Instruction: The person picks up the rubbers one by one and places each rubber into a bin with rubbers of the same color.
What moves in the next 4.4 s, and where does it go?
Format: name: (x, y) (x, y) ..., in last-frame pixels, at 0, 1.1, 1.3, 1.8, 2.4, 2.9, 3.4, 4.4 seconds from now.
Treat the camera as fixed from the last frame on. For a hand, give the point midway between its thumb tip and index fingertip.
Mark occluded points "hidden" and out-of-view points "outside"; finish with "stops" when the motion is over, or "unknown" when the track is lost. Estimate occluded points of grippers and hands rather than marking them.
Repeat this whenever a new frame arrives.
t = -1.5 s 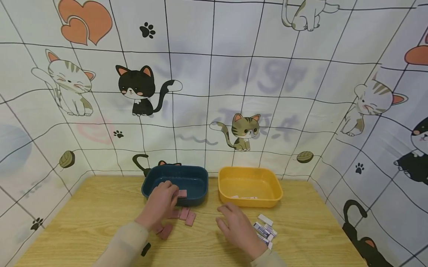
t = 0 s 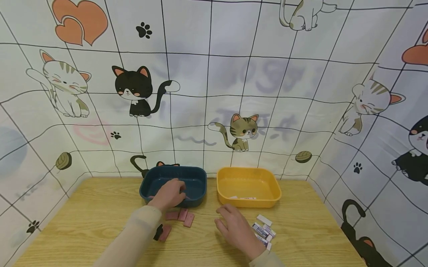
left hand: (186, 193) (180, 201) (181, 203) (185, 208) (190, 214) (194, 218) (196, 222) (198, 223)
right hand: (219, 216) (225, 215) (226, 215) (231, 213) (237, 212) (241, 213) (243, 217) (246, 230)

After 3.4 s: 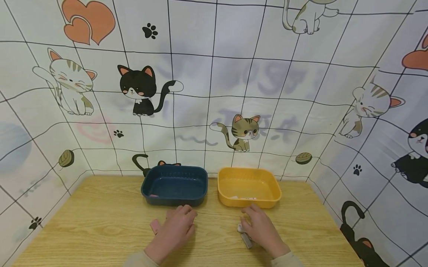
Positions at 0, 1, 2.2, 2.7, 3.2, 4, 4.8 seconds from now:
grey-white eraser: (241, 228) (242, 228) (241, 226) (241, 222) (240, 218) (236, 208) (234, 196)
left hand: (197, 221) (199, 222) (204, 225) (209, 223) (212, 222) (213, 221) (216, 217)
right hand: (244, 216) (246, 230) (246, 228) (245, 224) (245, 219) (242, 211) (239, 199)

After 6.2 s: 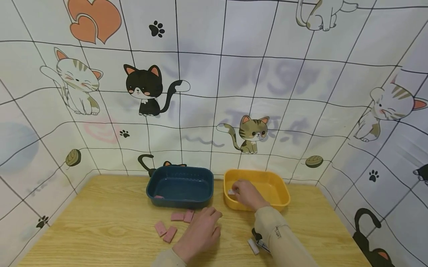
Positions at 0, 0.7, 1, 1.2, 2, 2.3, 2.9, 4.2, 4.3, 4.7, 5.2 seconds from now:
left hand: (222, 222) (222, 224) (221, 224) (220, 222) (207, 217) (202, 215) (190, 217) (181, 219) stops
right hand: (235, 193) (238, 192) (238, 195) (240, 197) (241, 205) (240, 208) (236, 213) (222, 228) (221, 228) (219, 230) (217, 230)

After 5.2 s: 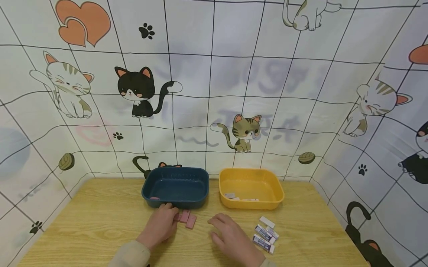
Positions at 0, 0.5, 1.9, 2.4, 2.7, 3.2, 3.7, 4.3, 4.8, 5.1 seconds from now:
left hand: (178, 219) (178, 218) (173, 207) (169, 200) (169, 196) (169, 191) (168, 191) (170, 191) (172, 189) (177, 191)
right hand: (212, 228) (208, 228) (206, 225) (205, 224) (205, 224) (204, 224) (202, 223) (202, 224) (205, 223) (208, 220)

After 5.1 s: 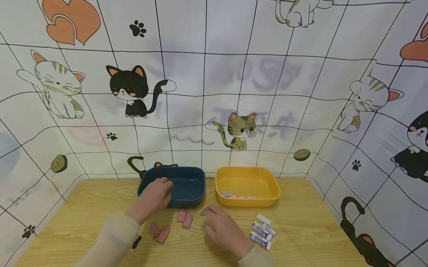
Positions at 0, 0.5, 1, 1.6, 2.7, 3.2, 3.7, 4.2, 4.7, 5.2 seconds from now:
left hand: (173, 191) (179, 196) (183, 199) (188, 204) (197, 211) (202, 215) (209, 221) (213, 223) stops
right hand: (205, 219) (211, 216) (218, 214) (224, 213) (245, 216) (258, 216) (262, 217) stops

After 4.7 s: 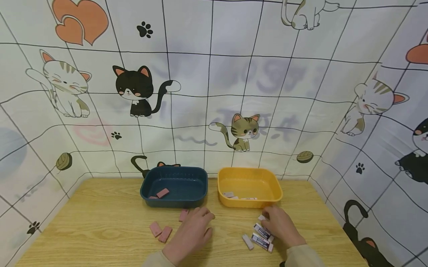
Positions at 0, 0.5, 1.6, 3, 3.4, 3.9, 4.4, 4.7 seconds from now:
white eraser: (263, 218) (262, 217) (257, 202) (242, 191) stops
left hand: (215, 224) (215, 224) (217, 224) (224, 223) (223, 223) (223, 223) (216, 222) (211, 220)
right hand: (266, 220) (265, 218) (259, 203) (244, 192) (242, 191) (246, 191) (247, 193) (247, 195)

